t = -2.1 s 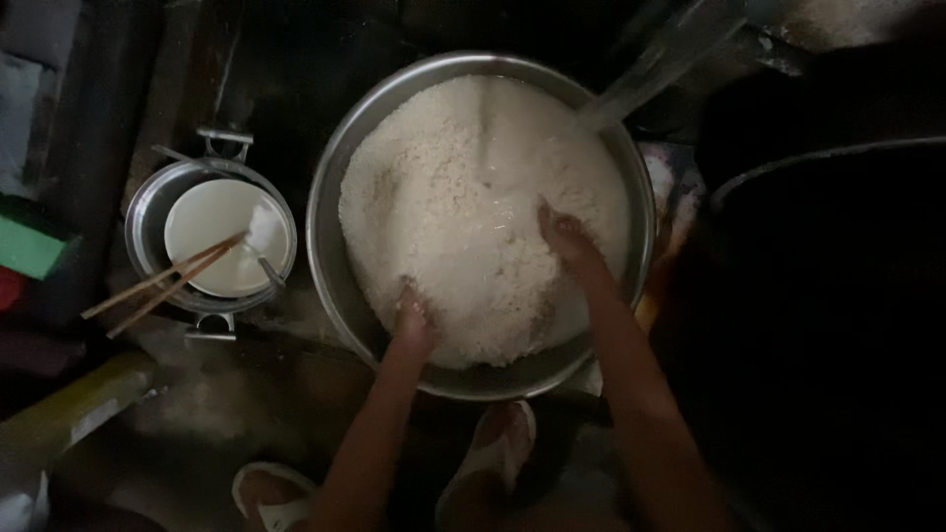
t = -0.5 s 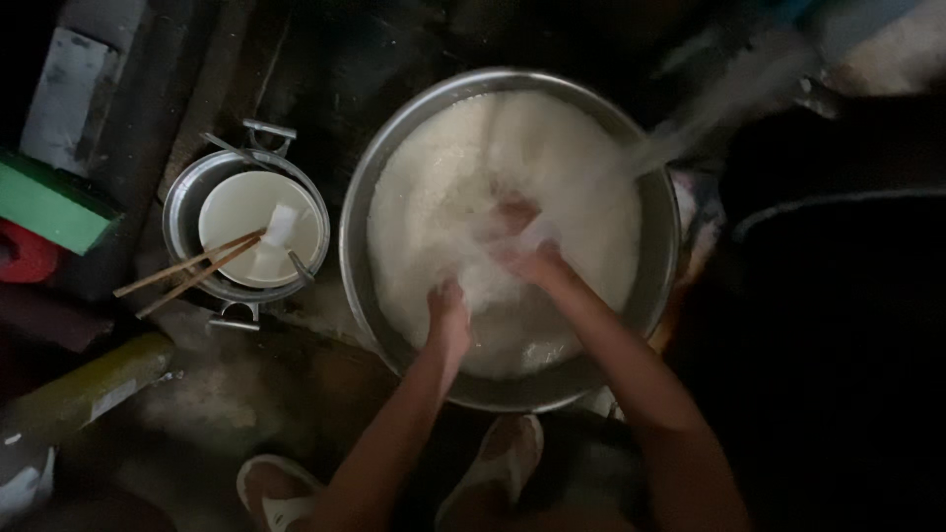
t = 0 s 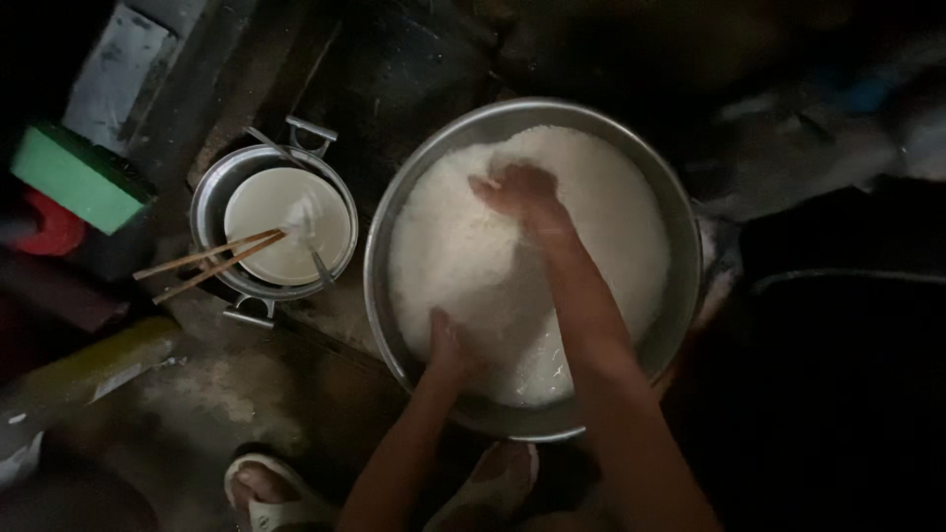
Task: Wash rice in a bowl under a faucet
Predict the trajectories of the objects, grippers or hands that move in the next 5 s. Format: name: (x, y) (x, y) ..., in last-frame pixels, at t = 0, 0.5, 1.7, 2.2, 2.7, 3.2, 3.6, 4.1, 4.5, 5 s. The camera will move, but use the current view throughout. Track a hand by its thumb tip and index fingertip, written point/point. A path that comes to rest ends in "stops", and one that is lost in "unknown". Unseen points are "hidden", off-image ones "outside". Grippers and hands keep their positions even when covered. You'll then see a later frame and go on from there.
left hand: (433, 300)/(454, 324) (510, 292)/(519, 302) (563, 282)/(538, 259) (552, 240)/(532, 213) (455, 260)/(437, 276) (493, 311)/(510, 317) (525, 256)/(520, 267) (479, 311)/(466, 295) (502, 332)/(495, 335) (502, 337)/(493, 306)
right hand: (467, 186)/(495, 182) (516, 324)/(524, 269) (546, 315)/(551, 305) (497, 322)/(499, 314) (580, 263)/(583, 268) (582, 295)/(563, 302) (549, 283)/(562, 293) (537, 314)/(532, 302) (552, 269)/(560, 251) (517, 242)/(530, 195)

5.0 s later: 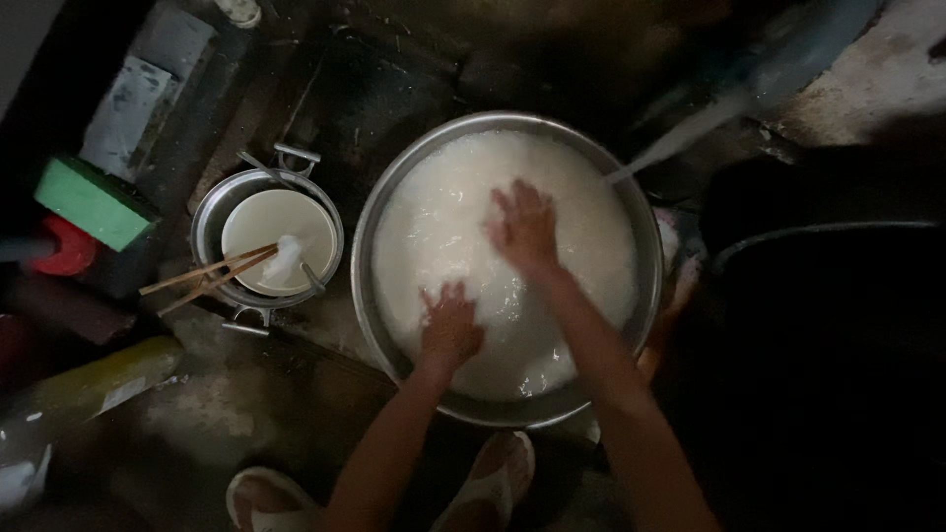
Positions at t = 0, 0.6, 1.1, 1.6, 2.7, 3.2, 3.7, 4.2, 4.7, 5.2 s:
left hand: (484, 335)/(474, 308) (501, 297)/(502, 296) (464, 307)/(480, 281) (463, 306)/(472, 300) (466, 301)/(458, 310) (488, 304)/(491, 304) (413, 370)/(424, 359) (483, 301)/(496, 324) (450, 325)/(459, 342) (503, 317)/(483, 292)
right hand: (489, 244)/(496, 202) (512, 271)/(513, 273) (744, 80)/(722, 98) (741, 64)/(732, 81) (561, 293)/(549, 308) (539, 304)/(537, 318) (560, 334)/(557, 346) (511, 290)/(525, 289) (531, 172)/(534, 184) (503, 247)/(501, 244)

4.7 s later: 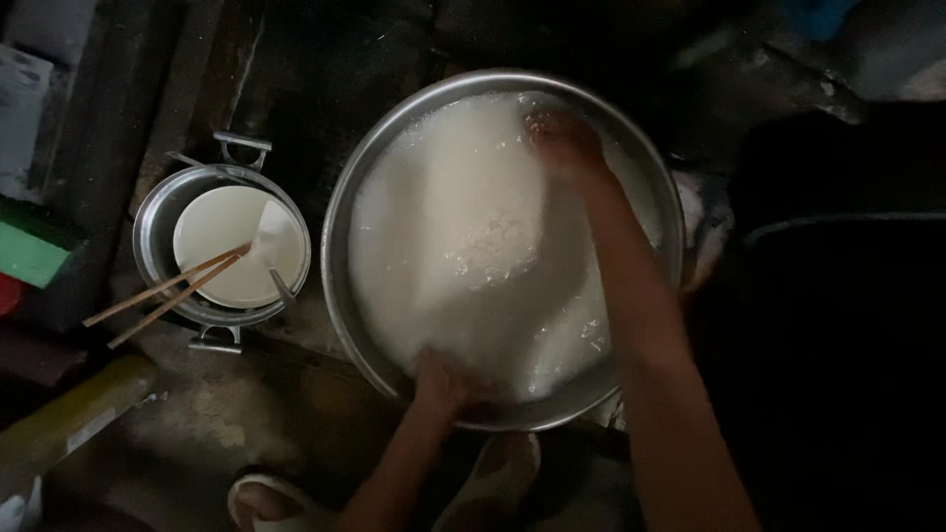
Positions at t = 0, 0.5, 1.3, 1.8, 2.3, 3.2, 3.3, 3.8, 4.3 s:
left hand: (441, 327)/(455, 338) (501, 310)/(479, 278) (522, 305)/(537, 274) (494, 215)/(481, 192) (419, 241)/(418, 244) (479, 269)/(502, 260) (481, 274)/(504, 259) (475, 298)/(506, 244) (429, 292)/(434, 285)
right hand: (527, 142)/(532, 153) (499, 229)/(498, 221) (509, 353)/(505, 323) (507, 261)/(512, 273) (581, 228)/(577, 250) (497, 281)/(501, 256) (516, 250)/(548, 221) (517, 268)/(516, 251) (602, 256)/(585, 278)

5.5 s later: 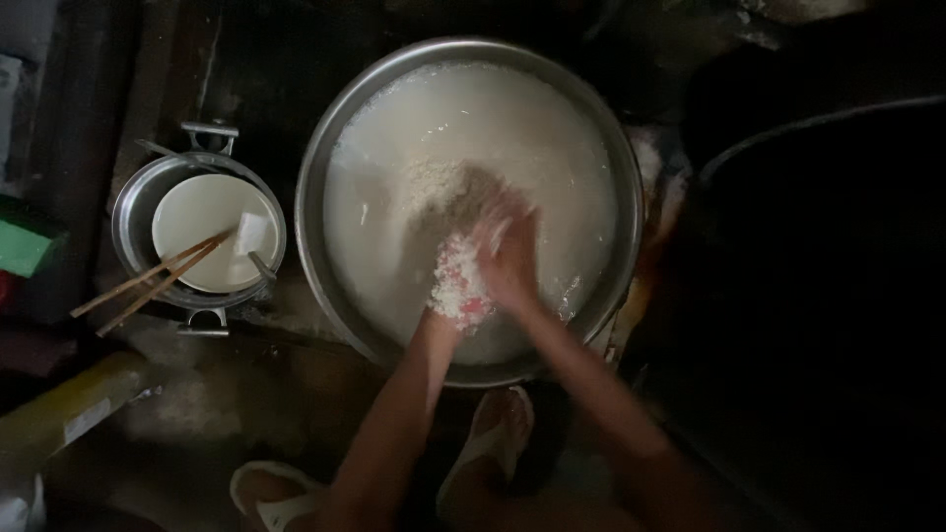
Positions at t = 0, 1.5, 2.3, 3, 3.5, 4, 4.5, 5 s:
left hand: (485, 209)/(470, 206) (427, 261)/(418, 244) (516, 257)/(514, 223) (471, 197)/(444, 182) (448, 220)/(440, 208) (402, 268)/(399, 272) (493, 285)/(487, 277) (490, 303)/(498, 299)
right hand: (479, 229)/(481, 211) (465, 262)/(467, 227) (470, 250)/(485, 214) (483, 327)/(470, 320) (494, 259)/(498, 262) (545, 230)/(554, 237) (485, 251)/(505, 253) (455, 144)/(459, 131)

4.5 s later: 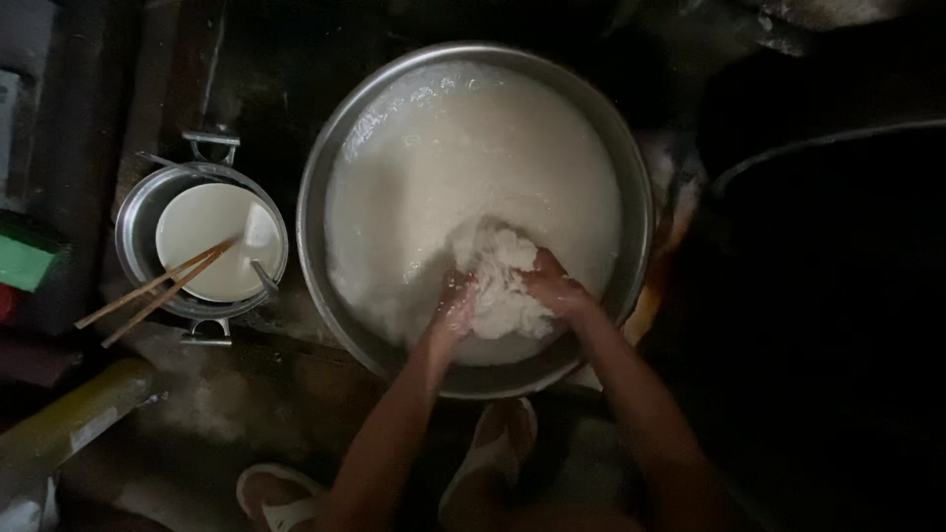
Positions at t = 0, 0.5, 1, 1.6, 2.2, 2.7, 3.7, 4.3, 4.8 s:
left hand: (494, 293)/(488, 283) (488, 314)/(497, 308) (433, 314)/(424, 304) (475, 298)/(484, 283) (447, 299)/(440, 284) (435, 300)/(430, 298) (498, 280)/(473, 234) (472, 248)/(472, 258) (503, 264)/(511, 233)
right hand: (483, 263)/(504, 263) (453, 153)/(458, 139) (465, 174)/(463, 167) (477, 331)/(474, 285) (484, 273)/(484, 265) (521, 292)/(526, 294) (507, 235)/(525, 196) (516, 226)/(511, 259) (514, 263)/(511, 239)

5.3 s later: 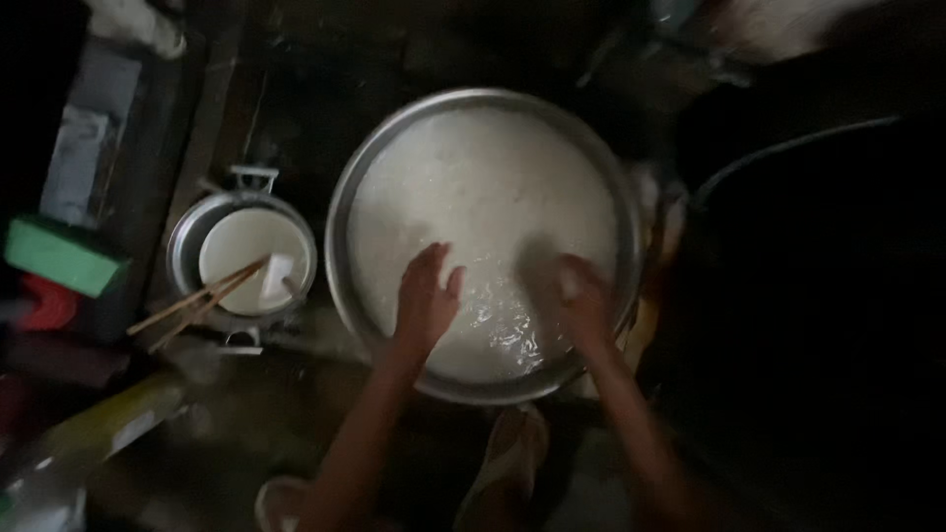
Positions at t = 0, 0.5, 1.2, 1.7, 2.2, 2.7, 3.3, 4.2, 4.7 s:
left hand: (445, 275)/(437, 231) (365, 314)/(340, 307) (395, 326)/(387, 292) (342, 306)/(331, 285) (349, 316)/(309, 295) (346, 316)/(326, 303) (341, 315)/(327, 305) (341, 315)/(336, 310) (341, 313)/(326, 300)
right hand: (561, 266)/(562, 251) (586, 333)/(600, 316) (592, 348)/(622, 301) (598, 348)/(609, 307) (598, 341)/(602, 317) (616, 328)/(628, 319) (627, 314)/(640, 310) (630, 299)/(640, 294) (636, 295)/(652, 290)

